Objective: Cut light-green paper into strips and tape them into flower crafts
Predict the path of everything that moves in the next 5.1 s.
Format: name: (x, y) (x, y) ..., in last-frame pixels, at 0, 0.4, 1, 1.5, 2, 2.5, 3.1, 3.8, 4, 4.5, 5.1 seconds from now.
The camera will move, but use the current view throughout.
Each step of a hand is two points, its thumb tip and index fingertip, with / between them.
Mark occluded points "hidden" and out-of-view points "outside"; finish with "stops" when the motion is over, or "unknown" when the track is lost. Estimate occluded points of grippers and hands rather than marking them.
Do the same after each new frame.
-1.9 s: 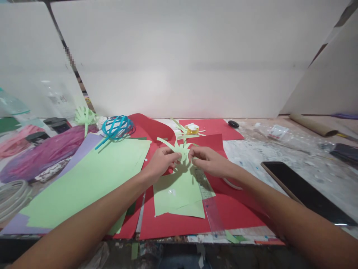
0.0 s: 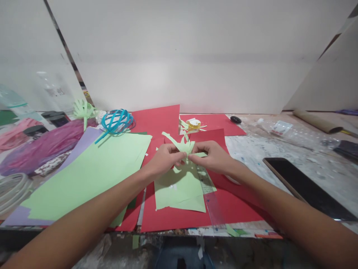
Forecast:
light-green paper strip flower: (186, 149) (186, 149) (181, 150) (181, 147) (174, 137) (184, 145) (179, 133) (192, 134) (146, 159) (173, 174) (175, 167)
left hand: (187, 156)/(189, 158) (190, 156)/(187, 159) (175, 155)/(170, 152) (174, 152)/(168, 150) (179, 145)/(176, 145) (187, 146)/(187, 152) (187, 136)/(189, 118) (192, 127)/(186, 131) (139, 121)/(136, 132) (180, 162)/(170, 165) (179, 157)/(175, 159)
right hand: (191, 157)/(196, 161) (189, 156)/(195, 162) (211, 146)/(217, 151) (213, 140)/(217, 144) (193, 146)/(194, 152) (187, 150)/(187, 155) (191, 134)/(190, 135) (189, 124)/(188, 117) (197, 113)/(195, 115) (183, 131)/(180, 129) (181, 114)/(180, 114)

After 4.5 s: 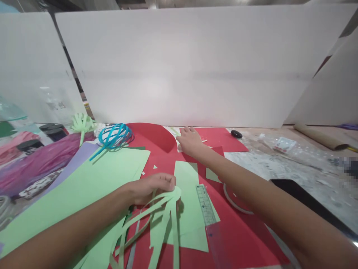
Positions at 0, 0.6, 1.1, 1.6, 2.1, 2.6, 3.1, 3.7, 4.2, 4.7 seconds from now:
light-green paper strip flower: (171, 203) (174, 192) (175, 181) (180, 187) (181, 189) stops
light-green paper strip: hidden (177, 124) (217, 147) (229, 216) hidden hidden hidden hidden hidden hidden
left hand: (179, 189)/(169, 191) (179, 181)/(174, 181) (180, 175)/(178, 170) (182, 175)/(180, 176) (181, 179)/(182, 184) (181, 180)/(182, 185) (181, 182)/(184, 187) (178, 180)/(185, 183) (181, 181)/(188, 180) (182, 183)/(187, 184)
right hand: (183, 147)/(180, 144) (181, 128)/(180, 128) (214, 154)/(216, 150) (192, 174)/(199, 184) (190, 178)/(193, 186) (188, 180)/(190, 187) stops

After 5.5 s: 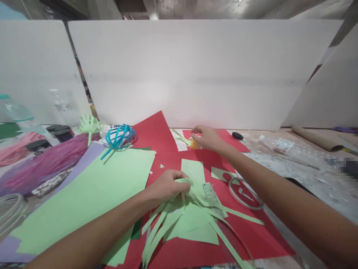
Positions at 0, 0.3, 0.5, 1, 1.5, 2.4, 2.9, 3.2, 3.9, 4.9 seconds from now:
light-green paper strip flower: (187, 196) (188, 194) (187, 196) (191, 194) (193, 195) (193, 194) (193, 190) stops
light-green paper strip: hidden hidden (180, 132) (204, 105) (202, 134) (223, 126) hidden hidden hidden hidden
left hand: (189, 189)/(190, 188) (188, 191)/(191, 191) (188, 190)/(192, 189) (192, 188)/(192, 187) (195, 193)/(193, 192) (195, 189)/(194, 185) (192, 182)/(193, 183) (194, 184)/(191, 185) stops
right hand: (194, 137)/(192, 135) (177, 136)/(179, 134) (178, 133)/(179, 131) (204, 106)/(204, 108) (206, 136)/(207, 137) (217, 132)/(216, 132) (204, 174)/(215, 189) (206, 176)/(207, 184) (197, 182)/(201, 188) (198, 182)/(204, 189)

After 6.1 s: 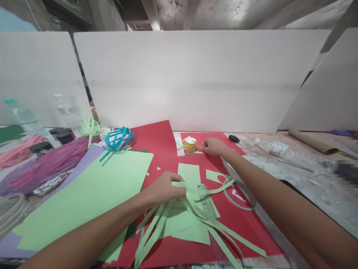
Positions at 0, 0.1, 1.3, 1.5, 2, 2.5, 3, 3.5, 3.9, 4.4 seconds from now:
light-green paper strip flower: (187, 196) (186, 195) (189, 192) (192, 197) (191, 196) (190, 190) (186, 188) stops
light-green paper strip: (199, 146) (202, 144) (182, 167) (185, 164) (189, 165) (198, 165) (195, 166) (196, 166) (196, 167) (197, 164)
left hand: (182, 192)/(185, 194) (183, 191)/(186, 194) (187, 185)/(188, 187) (188, 194)/(192, 197) (188, 192)/(192, 197) (186, 185)/(189, 189) (187, 179)/(186, 185) (190, 179)/(190, 181) stops
right hand: (205, 150)/(208, 151) (206, 147)/(209, 148) (191, 176)/(194, 182) (187, 179)/(192, 185) (187, 180)/(195, 185) (192, 175)/(193, 177) (186, 175)/(187, 178) (187, 174)/(187, 175) (187, 175)/(187, 176) (187, 175)/(187, 178)

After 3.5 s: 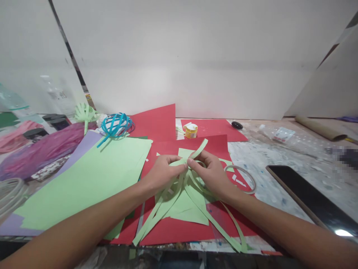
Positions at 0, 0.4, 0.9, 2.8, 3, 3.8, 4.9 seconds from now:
light-green paper strip flower: (185, 173) (185, 173) (186, 173) (192, 198) (192, 199) (195, 188) (193, 184)
light-green paper strip: hidden hidden hidden (198, 139) (199, 140) (190, 138) (184, 144)
left hand: (190, 164)/(190, 167) (188, 164)/(188, 168) (189, 162)/(188, 166) (188, 192)/(186, 194) (187, 193)/(189, 192) (195, 182)/(202, 173) (193, 177)/(200, 171)
right hand: (188, 160)/(187, 160) (187, 161)/(187, 162) (187, 160)/(187, 164) (206, 142)/(207, 141) (205, 144)/(208, 143) (190, 148)/(195, 154) (194, 151)/(203, 161)

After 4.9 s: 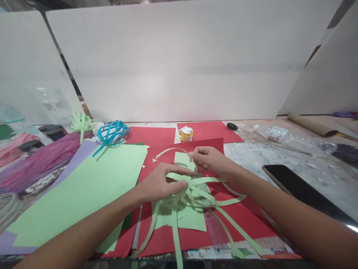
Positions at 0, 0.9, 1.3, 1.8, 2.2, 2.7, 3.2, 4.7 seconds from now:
light-green paper strip flower: (189, 189) (186, 184) (183, 177) (184, 174) (184, 173) (185, 173) (184, 175) (189, 179)
light-green paper strip: (179, 149) (181, 153) (179, 155) (179, 155) (182, 149) (185, 138) (181, 149) hidden
left hand: (188, 183)/(196, 176) (187, 177)/(190, 174) (186, 172)/(186, 176) (185, 169)/(183, 177) (186, 165)/(181, 177) (188, 166)/(187, 175) (188, 166)/(187, 177) (194, 170)/(186, 175)
right hand: (189, 155)/(199, 165) (187, 160)/(195, 167) (183, 166)/(188, 172) (187, 157)/(191, 164) (186, 160)/(190, 165) (187, 160)/(190, 165) (186, 161)/(188, 165) (199, 173)/(199, 177)

